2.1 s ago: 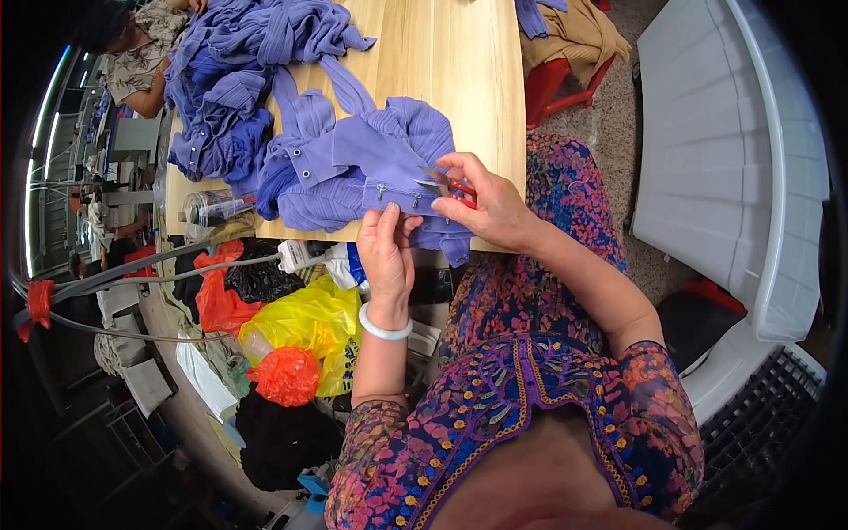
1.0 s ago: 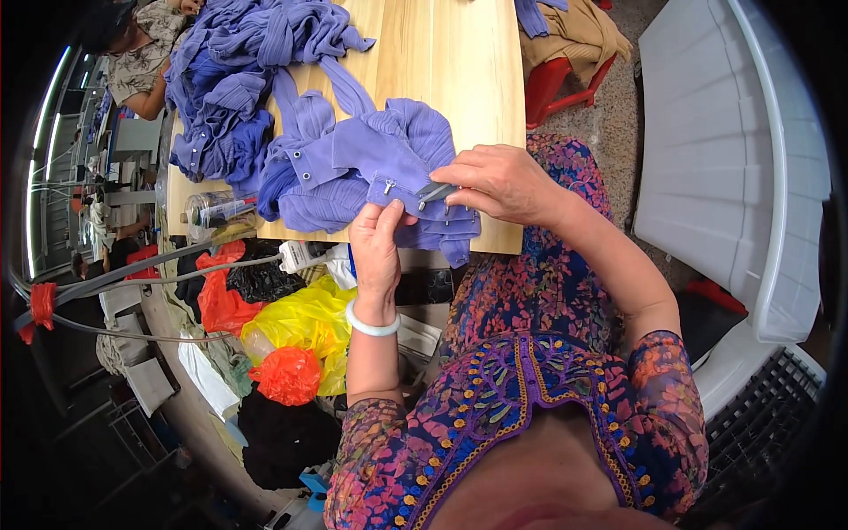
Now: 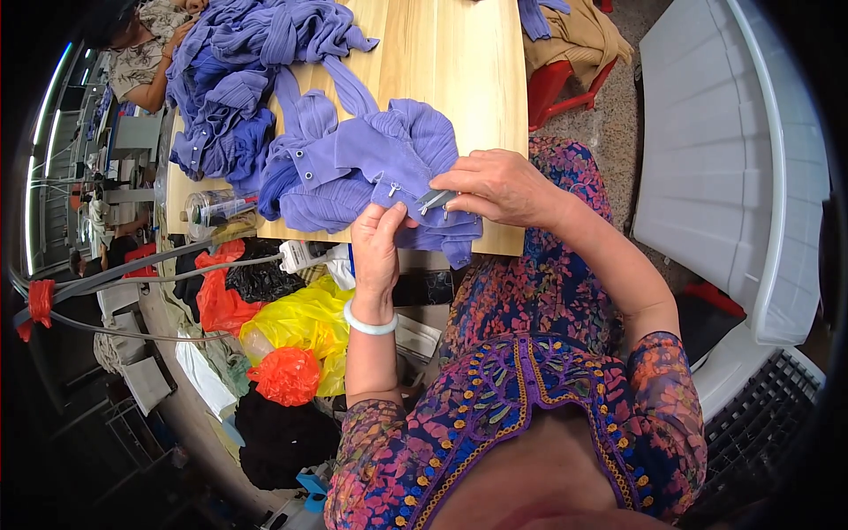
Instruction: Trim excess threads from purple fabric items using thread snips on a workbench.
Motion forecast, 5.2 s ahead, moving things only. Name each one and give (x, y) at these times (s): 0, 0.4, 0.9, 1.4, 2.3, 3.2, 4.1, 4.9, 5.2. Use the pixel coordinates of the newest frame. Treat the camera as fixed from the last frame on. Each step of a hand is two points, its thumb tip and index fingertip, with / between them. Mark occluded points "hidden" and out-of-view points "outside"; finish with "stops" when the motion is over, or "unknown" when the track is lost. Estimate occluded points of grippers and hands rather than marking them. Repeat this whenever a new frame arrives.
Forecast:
red-handled thread snips: (447, 195) (457, 168) (449, 163) (450, 203) (453, 188) (452, 191) (447, 201) stops
left hand: (399, 205)/(407, 206) (405, 208)/(414, 203) (416, 213)/(423, 202) (415, 212)/(419, 203) (419, 207)/(421, 195) (410, 207)/(422, 203) (411, 210)/(422, 206) (417, 212)/(413, 206) (418, 210)/(415, 204)
right hand: (455, 206)/(443, 186) (449, 187)/(449, 160) (433, 176)/(433, 140) (433, 216)/(429, 177) (431, 196)/(432, 194) (456, 205)/(451, 177) (451, 212)/(445, 190) (445, 217)/(439, 187) (447, 219)/(440, 191)

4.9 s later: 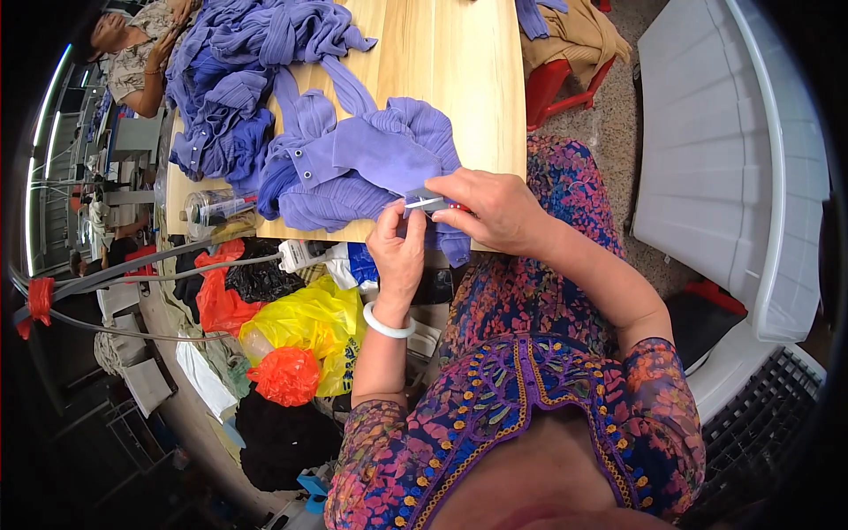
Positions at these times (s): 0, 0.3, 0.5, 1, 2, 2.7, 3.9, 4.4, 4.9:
red-handled thread snips: (437, 201) (440, 202) (440, 201) (443, 201) (442, 200) (455, 197) (431, 244) (422, 229) (426, 230)
left hand: (417, 210)/(412, 204) (417, 208)/(414, 201) (421, 207)/(418, 201) (417, 208)/(409, 199) (425, 204)/(411, 190) (425, 201)/(401, 181) (389, 212)/(395, 211) stops
right hand: (444, 215)/(437, 184) (447, 216)/(439, 189) (447, 214)/(442, 188) (452, 213)/(458, 198) (456, 213)/(450, 192) (462, 214)/(462, 187) (416, 227)/(408, 238) (412, 227)/(407, 233) (410, 222)/(406, 229)

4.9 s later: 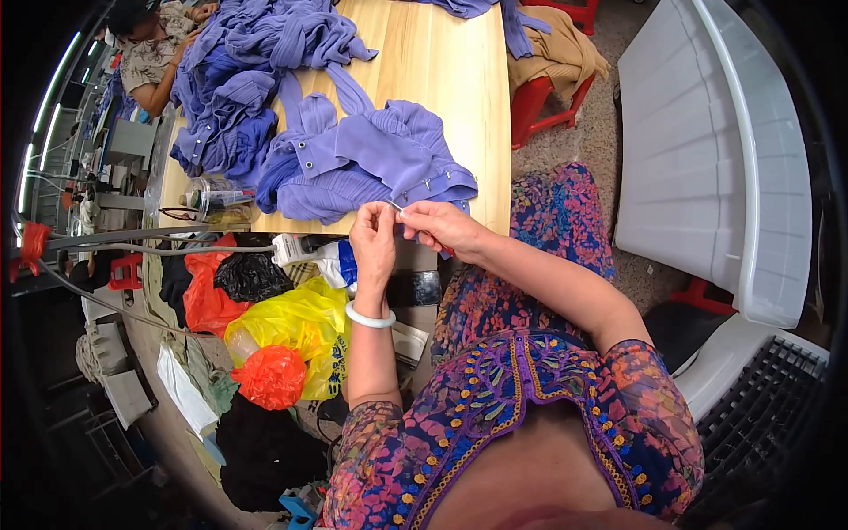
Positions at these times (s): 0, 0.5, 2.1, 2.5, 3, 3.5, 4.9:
purple garment with metal hooks: (368, 163) (367, 171) (366, 168) (369, 167) (369, 166) (368, 168) (385, 167)
red-handled thread snips: (417, 224) (439, 147) (451, 161) (439, 170) (430, 172) (405, 163) (509, 131)
left hand: (388, 205)/(390, 209) (369, 208)/(365, 205) (389, 161)/(398, 163) (384, 163)/(394, 164) (386, 166)/(396, 169) (382, 172)/(391, 176) (345, 172)/(318, 148)
right hand: (403, 214)/(398, 224) (423, 163)/(436, 139) (445, 172)/(451, 149) (445, 185)/(444, 163) (437, 182)/(437, 162) (414, 175)/(413, 156) (495, 141)/(497, 135)

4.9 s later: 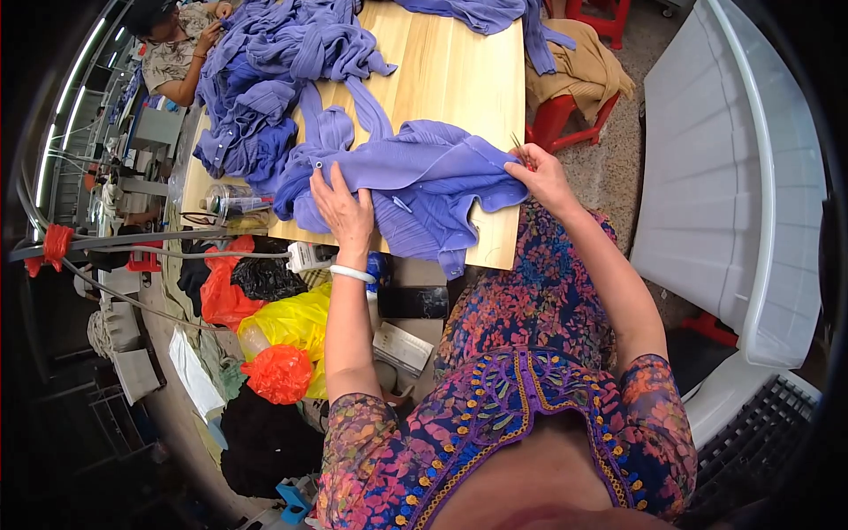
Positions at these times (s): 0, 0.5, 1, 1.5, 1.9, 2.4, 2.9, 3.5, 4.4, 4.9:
purple garment with metal hooks: (398, 185) (408, 183) (406, 185) (408, 192) (399, 181) (361, 166) (357, 175) (386, 188) (394, 190) (399, 190)
red-handled thread snips: (522, 154) (527, 141) (516, 150) (482, 125) (473, 196) (442, 245) (488, 189) (519, 145) (548, 152) (517, 164)
left hand: (360, 187)/(334, 163) (311, 162)/(316, 151) (315, 186)/(315, 184) (453, 161)/(450, 145) (382, 109)/(390, 109) (285, 90)/(299, 85) (235, 120)/(244, 115) (294, 172)/(300, 168) (332, 168)/(319, 159) (382, 161)/(379, 153)
right hand: (507, 164)/(510, 157) (513, 157)/(510, 155) (502, 165)/(497, 161) (467, 145)/(460, 137) (445, 222)/(472, 187) (430, 265)/(439, 227) (474, 211)/(466, 204) (495, 153)/(514, 139) (535, 155)/(540, 153) (508, 169)/(513, 163)

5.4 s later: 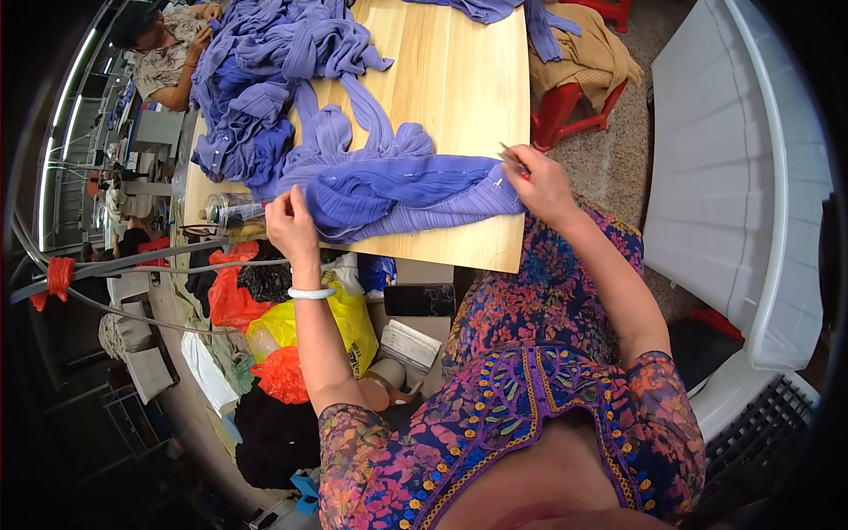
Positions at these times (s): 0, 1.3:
red-handled thread snips: (515, 163) (533, 198)
left hand: (297, 185)/(297, 195) (321, 197)/(318, 209)
right hand: (508, 165)/(513, 160) (519, 206)/(531, 192)

